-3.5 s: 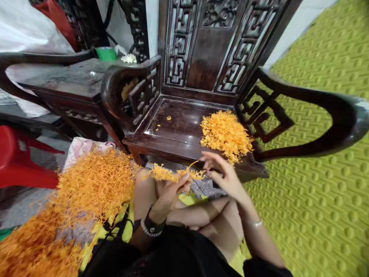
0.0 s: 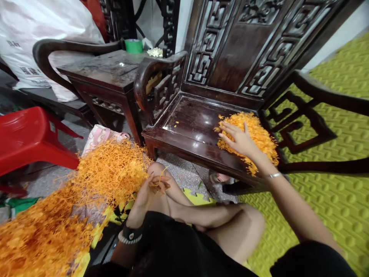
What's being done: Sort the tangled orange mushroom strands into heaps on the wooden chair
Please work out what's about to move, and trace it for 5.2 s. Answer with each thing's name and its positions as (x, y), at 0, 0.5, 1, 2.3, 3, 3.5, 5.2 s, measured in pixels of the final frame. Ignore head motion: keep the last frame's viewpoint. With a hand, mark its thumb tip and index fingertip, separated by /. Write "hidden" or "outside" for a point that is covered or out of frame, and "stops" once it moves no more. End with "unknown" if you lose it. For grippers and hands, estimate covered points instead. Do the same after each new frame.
branching orange mushroom strand: (151, 180) (180, 184) (193, 185) (230, 234) (218, 188) (245, 245) (174, 223)
left hand: (156, 174)/(167, 181) (181, 180)/(189, 186) (199, 200)/(203, 216) (210, 225)/(209, 250) (210, 197)/(208, 214) (223, 240)/(209, 260) (168, 226)/(168, 239)
right hand: (221, 136)/(219, 130) (239, 152)/(238, 144) (188, 199)/(188, 166) (325, 144)/(305, 150) (219, 202)/(203, 184) (305, 217)/(272, 232) (258, 143)/(276, 147)

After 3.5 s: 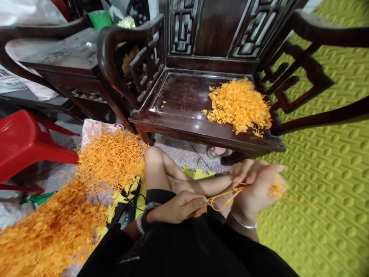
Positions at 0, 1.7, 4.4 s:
branching orange mushroom strand: (224, 198) (166, 192) hidden
left hand: (206, 197)/(195, 215) (160, 195)/(163, 206) (72, 159)/(57, 157)
right hand: (276, 163)/(248, 183) (244, 105)/(264, 105) unknown

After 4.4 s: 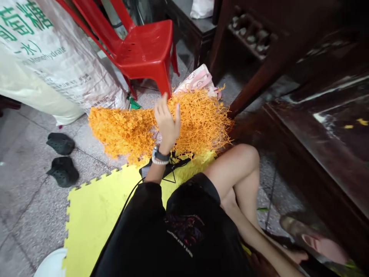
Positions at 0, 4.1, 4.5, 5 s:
tangled clump of orange mushroom strands: hidden (121, 143) (117, 146) (64, 92)

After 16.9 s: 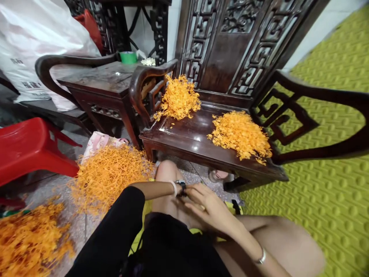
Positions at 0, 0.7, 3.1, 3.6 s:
long frilly orange mushroom sprig: hidden hidden (141, 48) (188, 75)
right hand: (187, 201)/(183, 192) (187, 153)/(186, 144) unknown

